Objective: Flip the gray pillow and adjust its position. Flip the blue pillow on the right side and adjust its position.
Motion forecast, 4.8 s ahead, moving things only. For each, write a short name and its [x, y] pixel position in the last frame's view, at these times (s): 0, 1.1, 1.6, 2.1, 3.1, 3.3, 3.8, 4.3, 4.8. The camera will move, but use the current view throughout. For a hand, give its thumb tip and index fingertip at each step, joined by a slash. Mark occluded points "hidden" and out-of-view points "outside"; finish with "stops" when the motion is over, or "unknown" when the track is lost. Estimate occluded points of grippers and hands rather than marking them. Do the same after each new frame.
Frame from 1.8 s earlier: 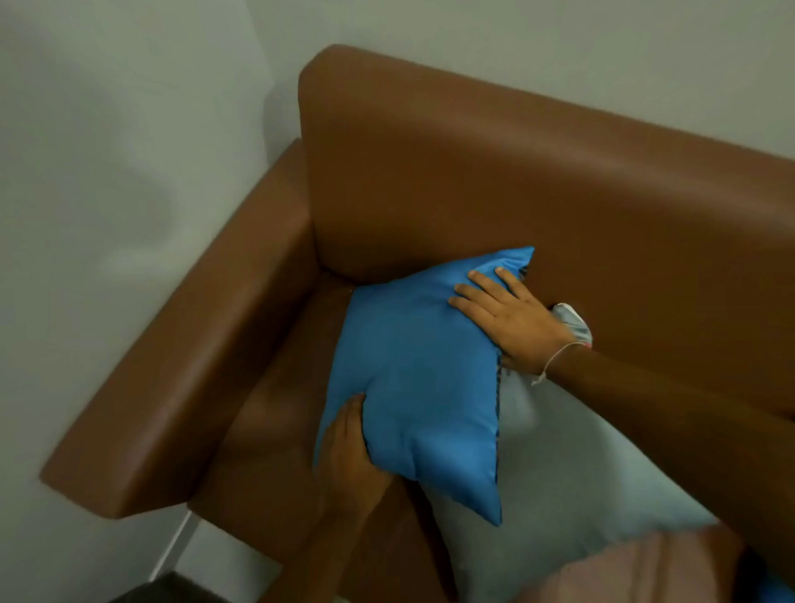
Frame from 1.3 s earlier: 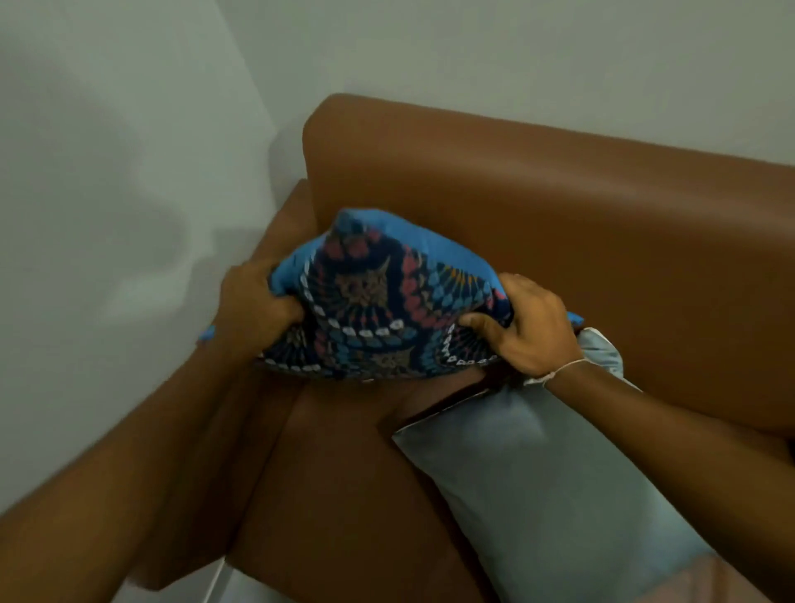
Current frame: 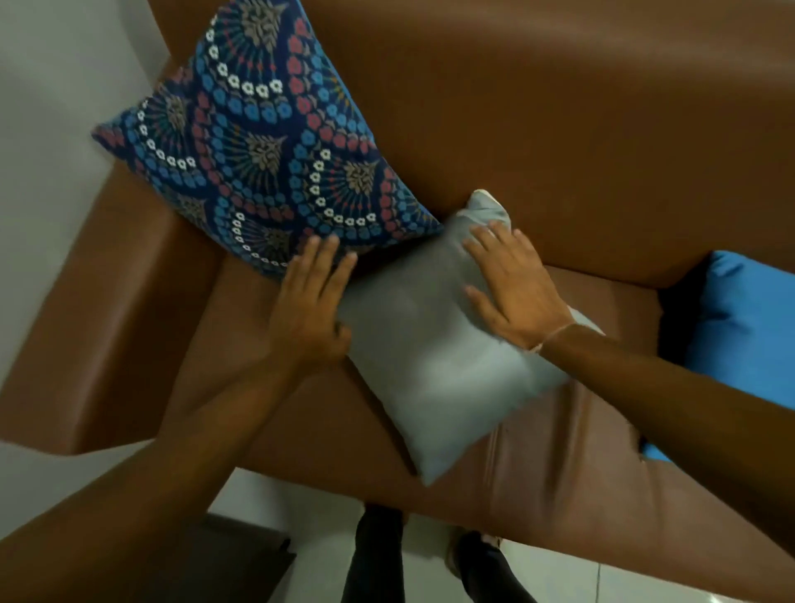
gray pillow with cream floral front: [447, 338] [498, 367] [607, 233] [610, 199] [582, 217] stops
blue pillow with fan pattern: [752, 342] [752, 342] [752, 342] [752, 342] [752, 342] [752, 342] [752, 342] [768, 378] outside
left hand: [340, 318]/[345, 251] [406, 381]/[432, 329] [529, 182]/[529, 171] [555, 131]/[537, 143] [668, 251]/[689, 181] [748, 380]/[788, 315] [785, 501]/outside [755, 437]/[750, 410] outside
right hand: [469, 285]/[469, 240] [580, 414]/[552, 353] [730, 245]/[725, 245] [727, 167]/[723, 185] [761, 251]/[766, 223] outside outside outside outside

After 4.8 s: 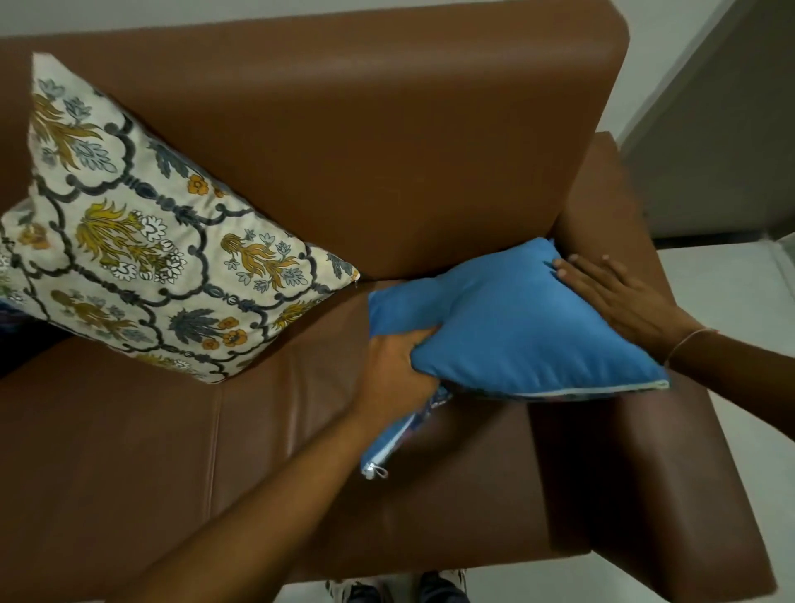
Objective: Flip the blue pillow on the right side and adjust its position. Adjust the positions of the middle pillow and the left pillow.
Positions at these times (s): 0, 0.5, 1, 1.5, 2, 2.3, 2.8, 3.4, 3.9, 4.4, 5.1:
gray pillow with cream floral front: [143, 249] [143, 249] [143, 249] [143, 249] [143, 249] [143, 249] [143, 249] [151, 260] [95, 240] [117, 251] [142, 252]
blue pillow with fan pattern: [509, 336] [460, 224] [457, 231] [454, 226] [467, 224] [463, 226] [459, 232] stops
left hand: [440, 361]/[450, 340] [370, 250]/[368, 190] [412, 251]/[378, 202] [416, 216]/[368, 168] [431, 183]/[398, 158] [434, 180]/[397, 149] [226, 182]/[181, 123] [89, 235]/[78, 215] [4, 199]/[19, 195] [23, 213]/[49, 203] outside
right hand: [579, 312]/[557, 267] [534, 220]/[546, 172] [519, 217]/[533, 192] [547, 183]/[544, 169] [562, 166]/[546, 195] [557, 168]/[544, 185] [404, 170]/[425, 137] [196, 191]/[222, 221] [116, 149]/[142, 184] [121, 166]/[159, 187] outside

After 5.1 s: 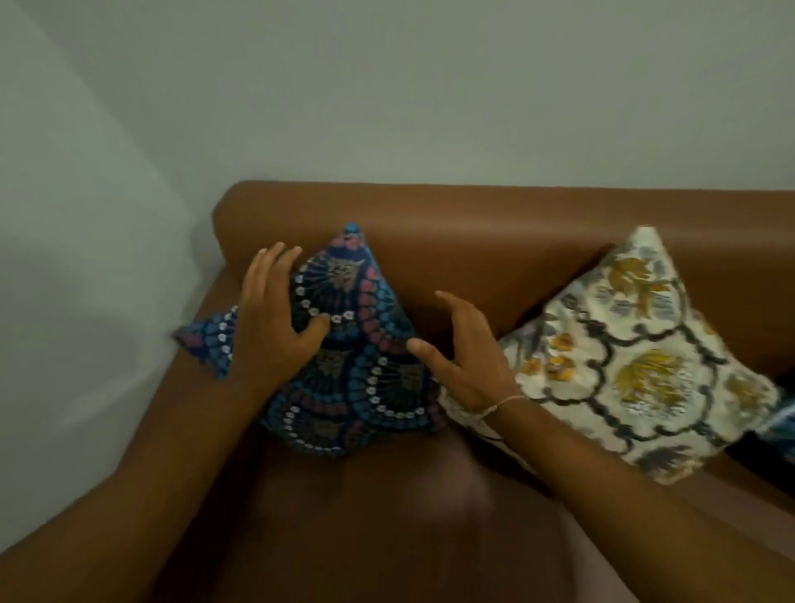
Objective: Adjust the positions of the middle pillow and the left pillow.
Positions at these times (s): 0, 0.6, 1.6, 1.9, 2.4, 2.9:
blue pillow with fan pattern: [333, 354] [320, 345] [310, 345] stops
gray pillow with cream floral front: [627, 367] [627, 367] [627, 367] [664, 391] [635, 385] [627, 380]
left hand: [328, 311]/[298, 254] [285, 319]/[277, 280] [489, 372]/[463, 304] [625, 377]/[581, 313] [589, 390]/[565, 342] [570, 384]/[557, 334]
right hand: [410, 338]/[439, 291] [352, 317]/[380, 304] [639, 319]/[664, 278] outside [738, 327]/[738, 346] [745, 329]/[717, 314]

